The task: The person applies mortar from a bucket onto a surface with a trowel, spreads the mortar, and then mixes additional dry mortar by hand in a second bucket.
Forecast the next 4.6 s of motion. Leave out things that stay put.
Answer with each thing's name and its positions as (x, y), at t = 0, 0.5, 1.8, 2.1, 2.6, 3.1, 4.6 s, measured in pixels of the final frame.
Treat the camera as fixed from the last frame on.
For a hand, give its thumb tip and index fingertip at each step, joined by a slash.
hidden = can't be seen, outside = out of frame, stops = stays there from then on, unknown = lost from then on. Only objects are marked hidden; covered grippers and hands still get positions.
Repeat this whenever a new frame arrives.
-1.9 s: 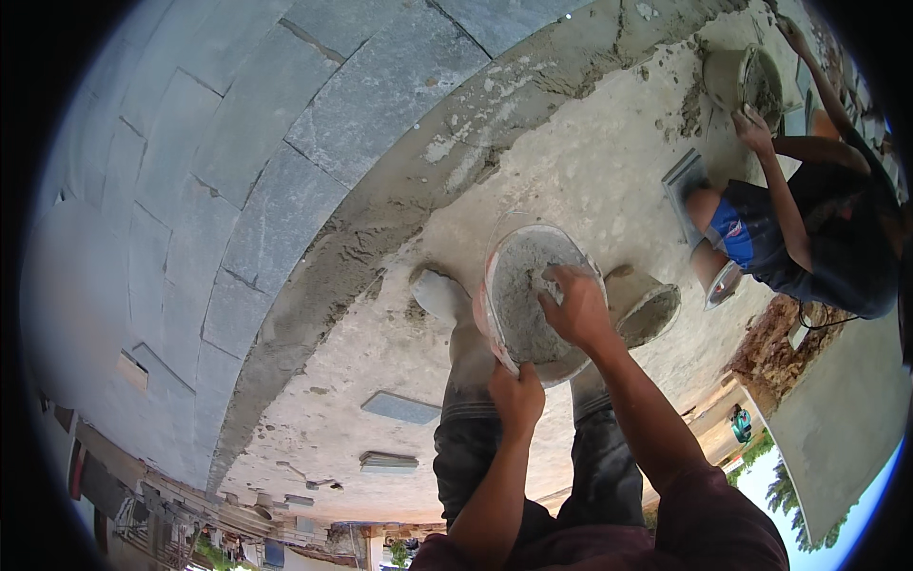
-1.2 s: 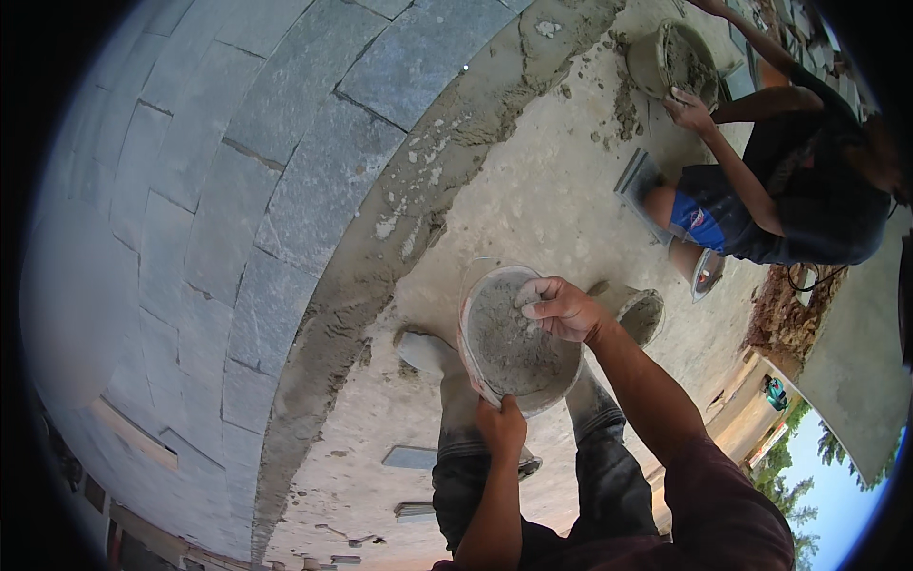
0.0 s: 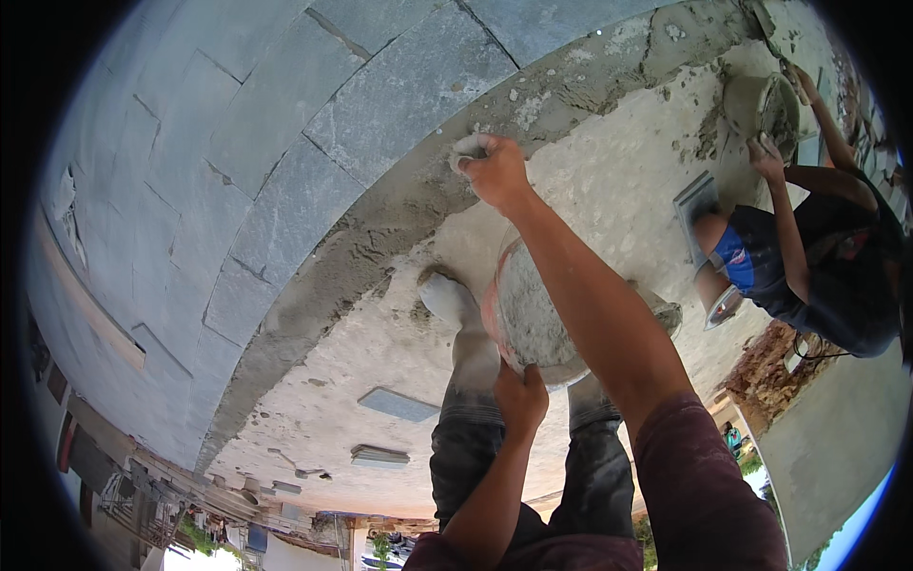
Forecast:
white bucket of dry cement powder: (539, 314) (540, 314) (542, 312) (548, 310) (531, 316) (554, 304) (609, 249)
left hand: (529, 369)/(517, 349) (529, 372)/(522, 357) (524, 372)/(519, 361) (528, 371)/(523, 359) (524, 369)/(516, 363) (528, 358)/(517, 342) (613, 323)/(593, 307)
right hand: (455, 163)/(451, 157) (467, 191)/(465, 183) (630, 46)/(634, 41) (558, 85)/(556, 78) (512, 246)/(506, 233) (526, 356)/(532, 335) (702, 30)/(701, 29)

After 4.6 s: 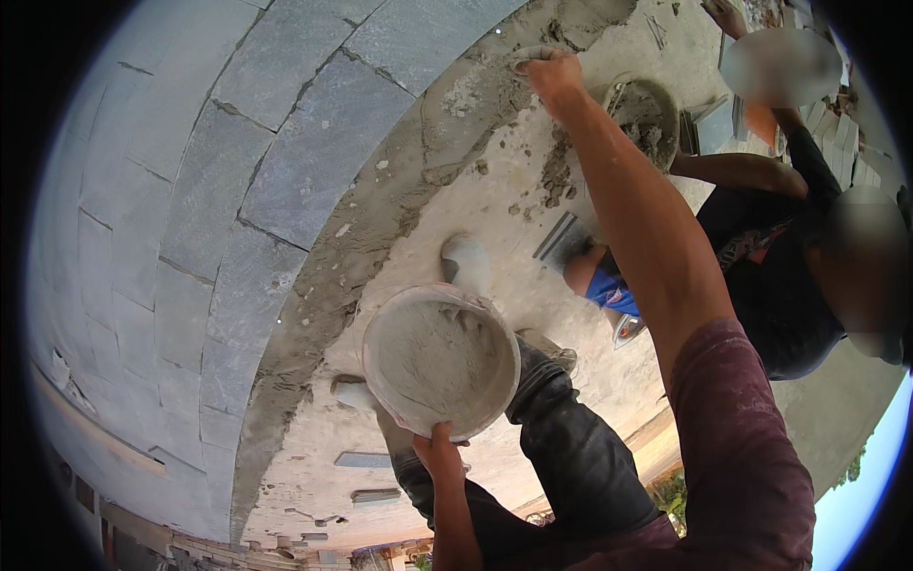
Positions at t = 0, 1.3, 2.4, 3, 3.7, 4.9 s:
white bucket of dry cement powder: (441, 361) (423, 363) (484, 281) (502, 235) (460, 293) (442, 326)
left hand: (446, 427)/(436, 411) (434, 427)/(424, 416) (473, 356)/(466, 342) (494, 309)/(489, 299) (465, 356)/(456, 348) (451, 394)/(445, 382)
right hand: (503, 71)/(503, 70) (457, 101)/(458, 95) (497, 310)/(489, 291) (522, 130)/(513, 121) (523, 59)/(530, 59) (458, 123)/(457, 117)

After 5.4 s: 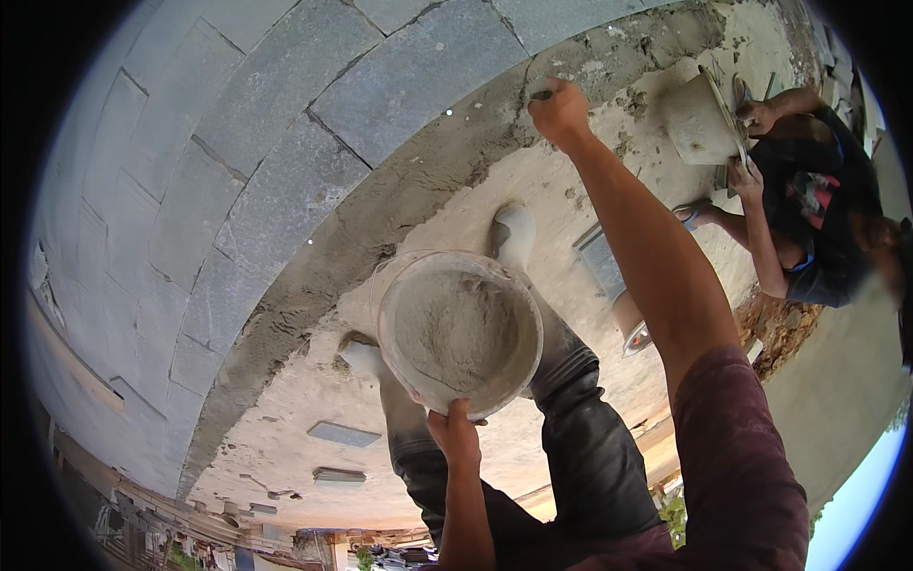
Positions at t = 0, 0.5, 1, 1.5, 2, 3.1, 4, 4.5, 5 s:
white bucket of dry cement powder: (459, 334) (431, 360) (431, 351) (442, 340) (445, 329) (419, 358) (393, 371) (378, 372) (405, 372)
left hand: (463, 401)/(460, 387) (437, 417)/(438, 408) (434, 409)/(435, 398) (438, 401)/(438, 390) (440, 388)/(437, 375) (429, 407)/(431, 398) (412, 418)/(418, 408) (403, 419)/(408, 409) (429, 411)/(433, 399)
right hand: (528, 110)/(523, 100) (477, 132)/(473, 122) (445, 253)/(441, 239) (449, 357)/(446, 344) (495, 164)/(497, 152) (395, 348)/(387, 328) (335, 294)/(333, 280) (329, 295)/(330, 277) (292, 316)/(287, 301)

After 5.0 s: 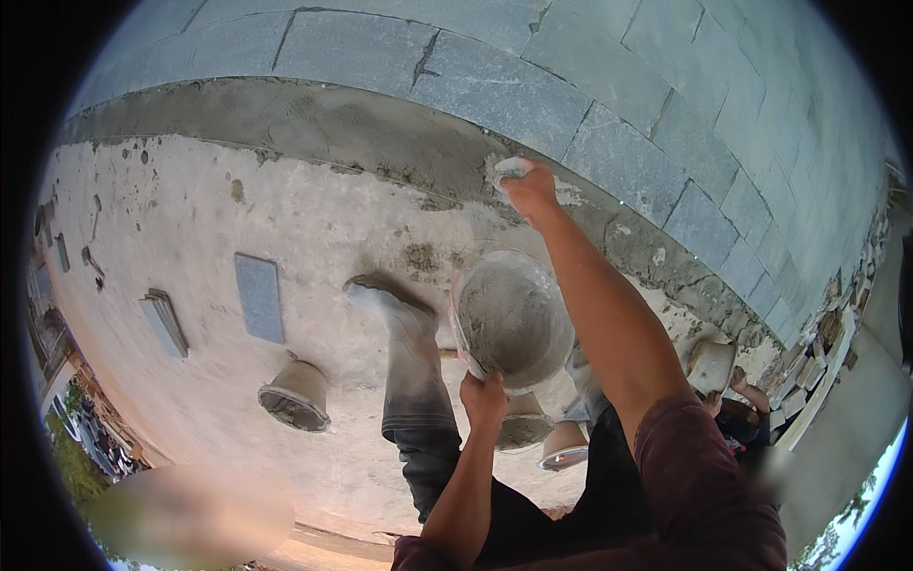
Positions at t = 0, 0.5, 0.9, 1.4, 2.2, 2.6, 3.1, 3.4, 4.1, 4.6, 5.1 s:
white bucket of dry cement powder: (512, 321) (466, 310) (109, 362) hidden hidden hidden hidden hidden hidden hidden hidden
left hand: (496, 370)/(497, 363) (456, 375)/(463, 371) (147, 444)/(153, 437) unknown
right hand: (512, 174)/(517, 162) (485, 290)/(492, 257) (109, 405)/(95, 364) unknown

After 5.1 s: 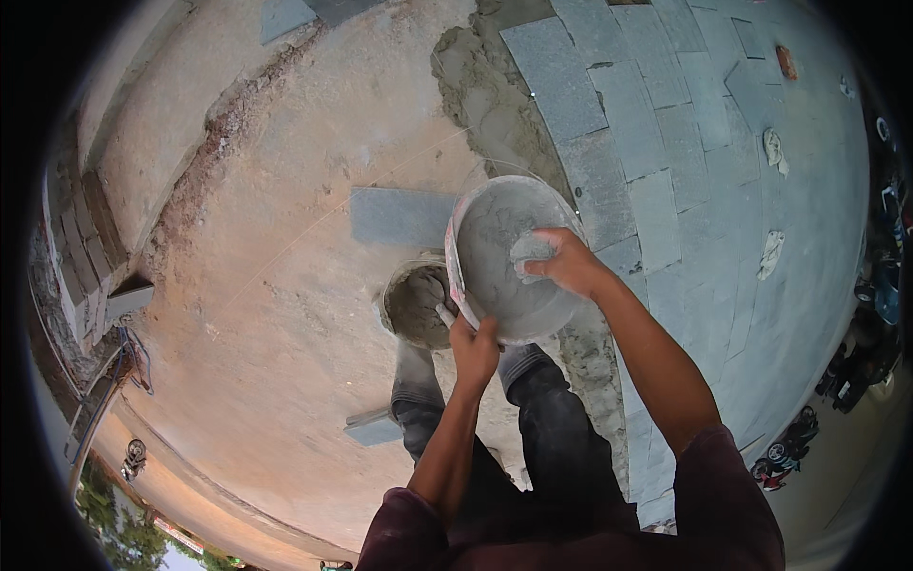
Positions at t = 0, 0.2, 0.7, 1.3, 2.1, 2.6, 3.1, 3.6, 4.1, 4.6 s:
white bucket of dry cement powder: (516, 258) (510, 242) (506, 252) (503, 283) (497, 300) (502, 310) stops
left hand: (491, 315)/(496, 320) (490, 297)/(494, 297) (495, 309)/(500, 311) (497, 345)/(499, 343) (495, 363)/(495, 356) (498, 370)/(498, 364) stops
right hand: (523, 260)/(525, 240) (514, 212)/(509, 196) (494, 74)/(510, 57) (528, 164)/(532, 146) (562, 195)/(559, 186) (559, 211)/(556, 195) (551, 225)/(548, 212) (567, 220)/(568, 204) (528, 302)/(519, 286) (517, 333)/(513, 317)

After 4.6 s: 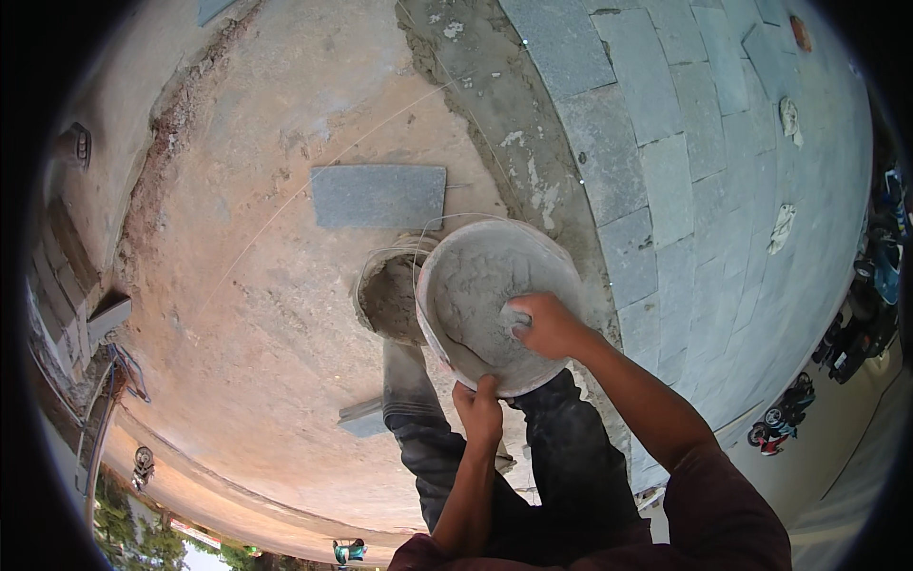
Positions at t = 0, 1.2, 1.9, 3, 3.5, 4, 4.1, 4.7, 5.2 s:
right hand: (515, 331)/(509, 311) (521, 14)/(526, 5) (521, 126)/(519, 105) (570, 275)/(565, 256) (509, 362)/(498, 345) (576, 199)/(579, 186) (576, 195)/(582, 180) (574, 219)/(570, 201) (504, 113)/(498, 100)

